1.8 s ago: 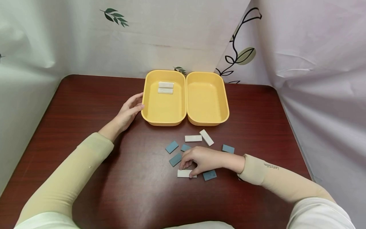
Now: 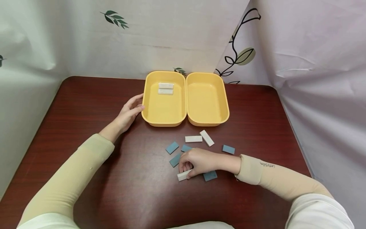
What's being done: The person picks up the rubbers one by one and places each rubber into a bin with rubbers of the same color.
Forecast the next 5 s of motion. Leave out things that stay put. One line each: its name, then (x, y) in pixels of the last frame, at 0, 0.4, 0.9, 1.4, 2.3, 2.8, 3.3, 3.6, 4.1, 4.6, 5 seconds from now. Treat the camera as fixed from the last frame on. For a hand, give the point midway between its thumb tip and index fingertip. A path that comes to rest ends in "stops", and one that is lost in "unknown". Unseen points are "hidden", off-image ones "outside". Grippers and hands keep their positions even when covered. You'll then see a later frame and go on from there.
white rectangular rubber: (186, 175) (186, 162) (183, 141) (183, 124) (177, 96) (171, 91) (168, 91) (168, 91) (168, 93) (167, 94) (167, 96)
right hand: (181, 178) (181, 165) (179, 142) (178, 124) (172, 94) (166, 89) (162, 89) (162, 89) (163, 90) (162, 91) (162, 93)

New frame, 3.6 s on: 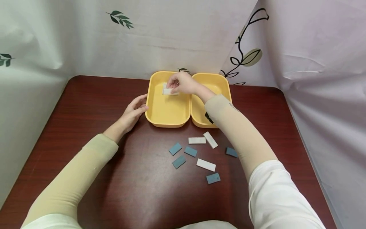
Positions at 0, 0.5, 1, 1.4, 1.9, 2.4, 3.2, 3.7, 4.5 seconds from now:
right hand: (167, 90) (167, 90) (166, 92) (166, 94) (165, 95) stops

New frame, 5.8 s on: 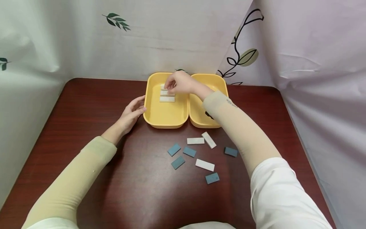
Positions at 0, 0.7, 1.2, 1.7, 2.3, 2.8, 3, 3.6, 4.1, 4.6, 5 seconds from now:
right hand: (164, 90) (173, 103) (182, 123) (192, 139) (196, 157) (199, 164) (199, 165) stops

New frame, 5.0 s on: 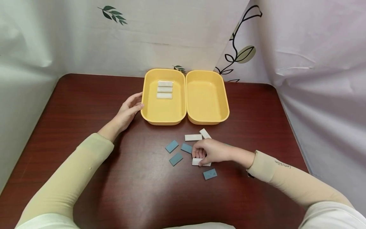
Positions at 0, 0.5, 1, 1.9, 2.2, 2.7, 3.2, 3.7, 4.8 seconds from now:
white rectangular rubber: (201, 162) (196, 151) (191, 138) (182, 115) (179, 110) (173, 106) (170, 103) (166, 102) (164, 102)
right hand: (194, 164) (189, 153) (185, 140) (176, 115) (172, 110) (165, 104) (161, 101) (158, 100) (156, 100)

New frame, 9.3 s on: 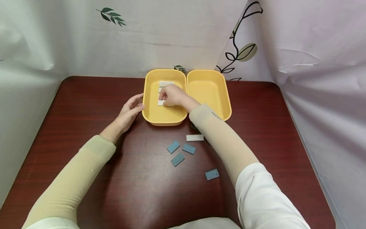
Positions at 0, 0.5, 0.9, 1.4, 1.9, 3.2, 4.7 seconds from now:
right hand: (159, 102) (161, 96) (160, 98) (163, 105) (174, 119) (190, 136) (191, 138)

